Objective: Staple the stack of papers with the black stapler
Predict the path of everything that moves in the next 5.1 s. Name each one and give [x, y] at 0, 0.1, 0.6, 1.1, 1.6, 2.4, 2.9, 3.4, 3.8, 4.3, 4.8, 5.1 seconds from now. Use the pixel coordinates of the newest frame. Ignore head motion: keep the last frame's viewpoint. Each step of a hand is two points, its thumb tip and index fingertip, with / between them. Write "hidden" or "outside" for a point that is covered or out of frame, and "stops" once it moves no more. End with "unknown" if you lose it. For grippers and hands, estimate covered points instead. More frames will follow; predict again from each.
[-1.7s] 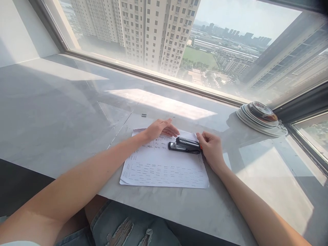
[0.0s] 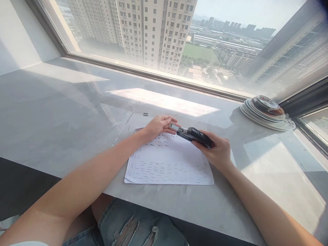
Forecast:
black stapler: [197, 137] [202, 135] [197, 135] [196, 133] [198, 134] [205, 130] [190, 141] stops
strip of staples: hidden hidden hidden hidden hidden hidden [180, 123] [191, 144] [193, 141] [209, 125] [206, 131] [203, 130]
left hand: [173, 118]/[178, 123] [176, 123]/[179, 128] [182, 130]/[184, 135] [183, 131]/[185, 133] [182, 131]/[185, 130] [171, 110]/[175, 111] [182, 127]/[184, 126] [188, 144]/[191, 144] [189, 145]/[188, 143] [152, 106]/[155, 109] [142, 118]/[146, 113] [143, 117]/[147, 114]
right hand: [194, 141]/[196, 133] [198, 137]/[201, 130] [203, 139]/[195, 133] [203, 138]/[193, 137] [198, 139]/[193, 138] [202, 134]/[204, 126] [188, 143]/[188, 137] [196, 143]/[192, 142] [199, 142]/[197, 141] [213, 128]/[211, 127] [208, 129]/[209, 129] [215, 125]/[212, 127]

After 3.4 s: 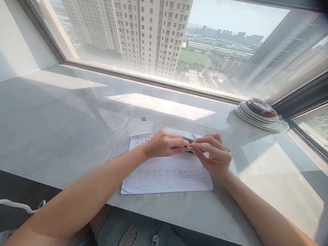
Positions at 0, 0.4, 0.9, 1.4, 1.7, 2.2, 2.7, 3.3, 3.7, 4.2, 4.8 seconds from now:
strip of staples: [190, 148] [191, 145] [206, 128] [204, 135] [201, 134] [203, 128] stops
strip of staples: [143, 119] [143, 119] [143, 119] [143, 119] [146, 119] hidden hidden [175, 122] [180, 126] [176, 133] [173, 141]
left hand: [187, 148]/[190, 148] [187, 150]/[186, 147] [150, 111]/[153, 114] [140, 122]/[144, 118] [141, 122]/[145, 119] [147, 121]/[148, 120] [149, 119]/[152, 120] [175, 120]/[170, 127] [176, 127]/[175, 134] [176, 137]/[176, 133] [176, 145]/[174, 144]
right hand: [194, 146]/[191, 146] [197, 145]/[195, 145] [210, 131]/[209, 130] [206, 132]/[206, 132] [212, 128]/[210, 130] [209, 129]/[203, 132] [210, 130]/[204, 136] [201, 138]/[198, 144] stops

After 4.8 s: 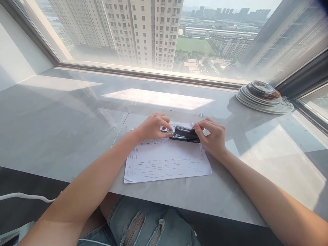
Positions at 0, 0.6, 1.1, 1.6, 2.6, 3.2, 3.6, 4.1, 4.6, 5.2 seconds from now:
black stapler: [186, 135] [186, 134] [187, 134] [187, 134] [186, 133] [187, 133] [188, 133] [188, 133] [206, 119] [205, 121]
stack of white papers: [167, 154] [167, 154] [167, 154] [167, 154] [167, 154] [167, 154] [167, 154] [167, 154] [167, 154] [164, 147]
left hand: [173, 135]/[171, 134] [173, 137]/[169, 136] [164, 137]/[163, 136] [160, 135]/[160, 135] [168, 136]/[166, 137] [174, 136]/[172, 138] [176, 136]/[173, 138] [177, 137]/[174, 138] [166, 126]/[167, 124] [165, 123]/[165, 125]
right hand: [196, 125]/[196, 133] [196, 125]/[196, 133] [186, 134]/[187, 131] [186, 136]/[187, 132] [184, 137]/[184, 131] [184, 136]/[183, 131] [184, 136]/[183, 131] [182, 137]/[182, 130] [204, 119]/[205, 113] [202, 121]/[201, 115]

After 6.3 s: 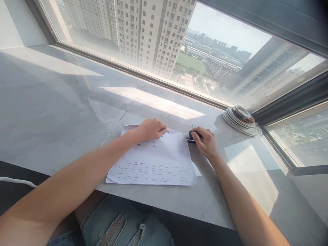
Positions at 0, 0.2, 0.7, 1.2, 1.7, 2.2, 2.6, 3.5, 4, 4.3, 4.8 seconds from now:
black stapler: [194, 136] [194, 136] [189, 137] [197, 138] [196, 135] [192, 136] [170, 149] [201, 153] [202, 155] stops
stack of white papers: [154, 157] [154, 158] [154, 157] [153, 157] [155, 158] [156, 159] [155, 160] [186, 161] stops
left hand: [166, 130]/[158, 134] [166, 131]/[159, 135] [166, 131]/[160, 136] [166, 131]/[161, 136] [166, 132]/[164, 134] [167, 133]/[166, 133] [167, 129]/[166, 129] [128, 91]/[121, 103] [131, 94]/[123, 104] [132, 95]/[123, 104] [108, 104]/[101, 111]
right hand: [193, 132]/[192, 135] [192, 131]/[192, 135] [188, 132]/[189, 139] [185, 133]/[186, 138] [187, 136]/[191, 135] [188, 134]/[192, 135] [166, 150]/[172, 150] [200, 156]/[200, 152] [192, 140]/[189, 131] [189, 139]/[189, 127] [155, 131]/[155, 118]

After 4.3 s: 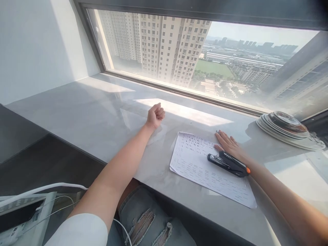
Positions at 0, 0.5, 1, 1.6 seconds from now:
left hand: [161, 104]/[154, 112] [141, 112]/[137, 117] [119, 116]/[121, 122] [119, 116]/[122, 122]
right hand: [215, 146]/[215, 133] [179, 136]/[179, 124] [161, 133]/[163, 121] [196, 145]/[197, 131]

